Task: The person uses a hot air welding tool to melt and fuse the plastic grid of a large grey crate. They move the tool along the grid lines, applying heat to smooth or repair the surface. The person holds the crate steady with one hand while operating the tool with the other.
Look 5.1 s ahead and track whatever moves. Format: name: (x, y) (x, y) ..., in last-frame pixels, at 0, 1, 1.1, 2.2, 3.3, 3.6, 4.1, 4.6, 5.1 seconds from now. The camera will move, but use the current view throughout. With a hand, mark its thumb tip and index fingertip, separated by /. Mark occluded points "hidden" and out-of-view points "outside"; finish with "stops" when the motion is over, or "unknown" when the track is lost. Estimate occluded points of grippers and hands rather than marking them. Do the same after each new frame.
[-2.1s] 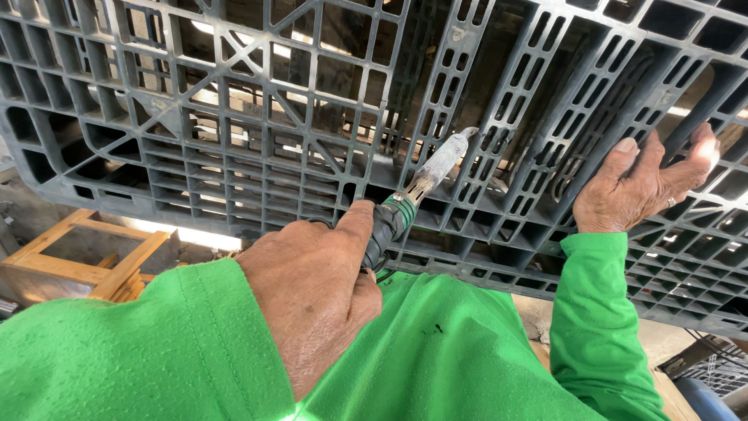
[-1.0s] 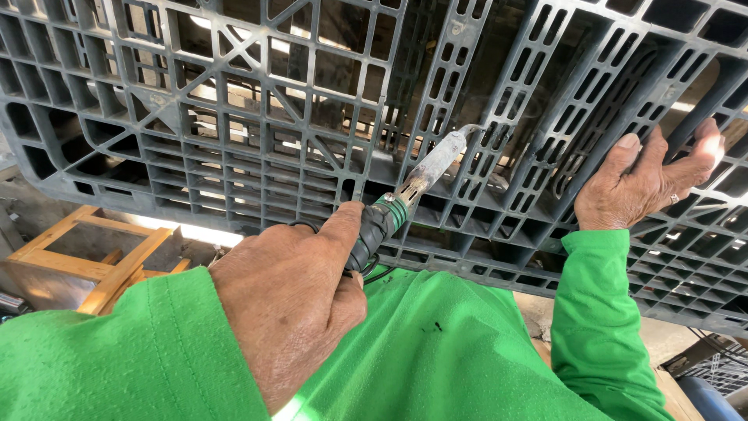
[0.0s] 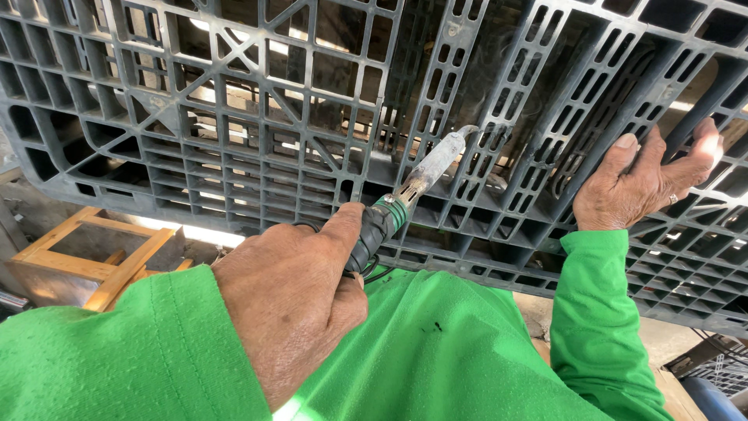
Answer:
plastic welding tool with green and black handle: (407, 194) (413, 174) (415, 172) (423, 179) (424, 177) (427, 180) (373, 172) (351, 164) (342, 161)
left hand: (349, 285)/(341, 212) (359, 248)/(357, 189) (354, 253)/(346, 195) (363, 268)/(346, 202) (365, 268)/(351, 199) (367, 273)/(361, 199) (334, 299)/(346, 228) (319, 270)/(314, 205) (302, 227)/(321, 223)
right hand: (629, 150)/(640, 138) (623, 152)/(639, 142) (624, 152)/(638, 142) (568, 56)/(562, 40) (541, 46)/(544, 16) (540, 46)/(547, 20) (639, 102)/(617, 94) (485, 171)/(483, 161) (438, 141)/(454, 128)

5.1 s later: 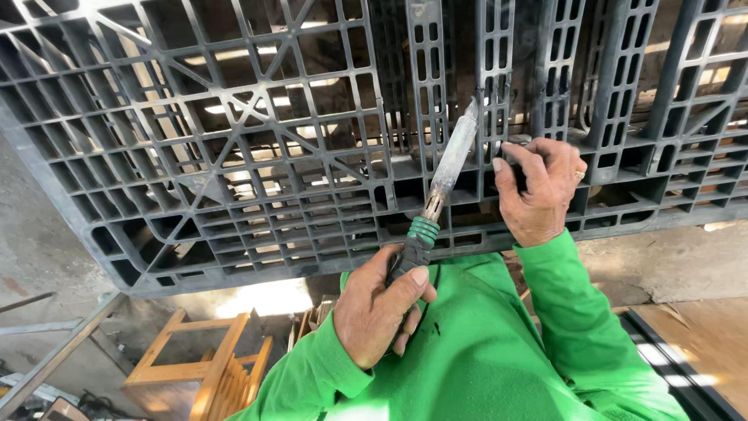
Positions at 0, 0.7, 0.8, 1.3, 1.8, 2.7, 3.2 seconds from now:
plastic welding tool with green and black handle: (431, 208) (443, 193) (447, 192) (454, 185) (449, 177) (448, 179) (449, 172)
left hand: (420, 271)/(427, 261) (437, 265)/(435, 245) (441, 264)/(436, 241) (452, 255)/(446, 238) (443, 245)/(436, 251) (440, 251)/(439, 250) (440, 238)/(429, 252)

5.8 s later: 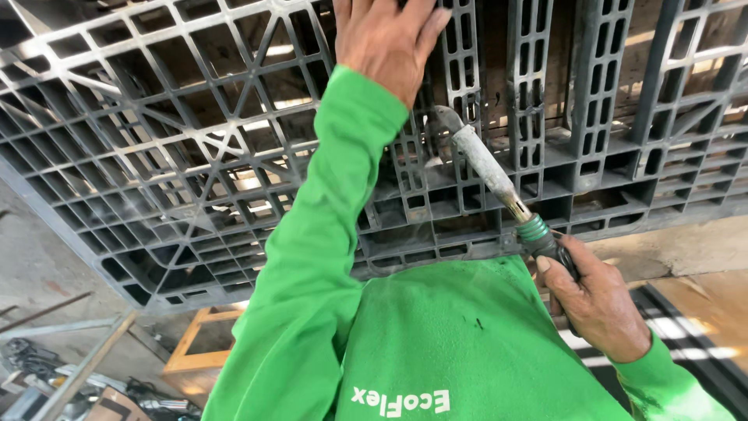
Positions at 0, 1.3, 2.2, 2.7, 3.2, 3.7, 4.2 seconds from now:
plastic welding tool with green and black handle: (518, 210) (576, 198) (585, 156) (581, 163) (580, 202) (542, 210) (547, 205)
right hand: (542, 265)/(541, 258) (624, 257)/(631, 212) (618, 193)/(690, 222) (622, 197)/(701, 229) (638, 283)/(628, 207) (591, 280)/(578, 222) (598, 279)/(587, 220)

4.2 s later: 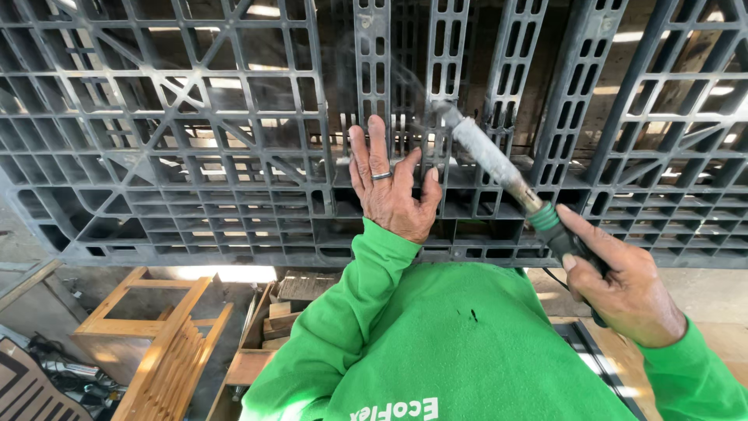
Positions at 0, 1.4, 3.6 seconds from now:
plastic welding tool with green and black handle: (528, 200) hidden outside
left hand: (433, 173)/(417, 156) outside unknown
right hand: (570, 269)/(563, 215) outside outside

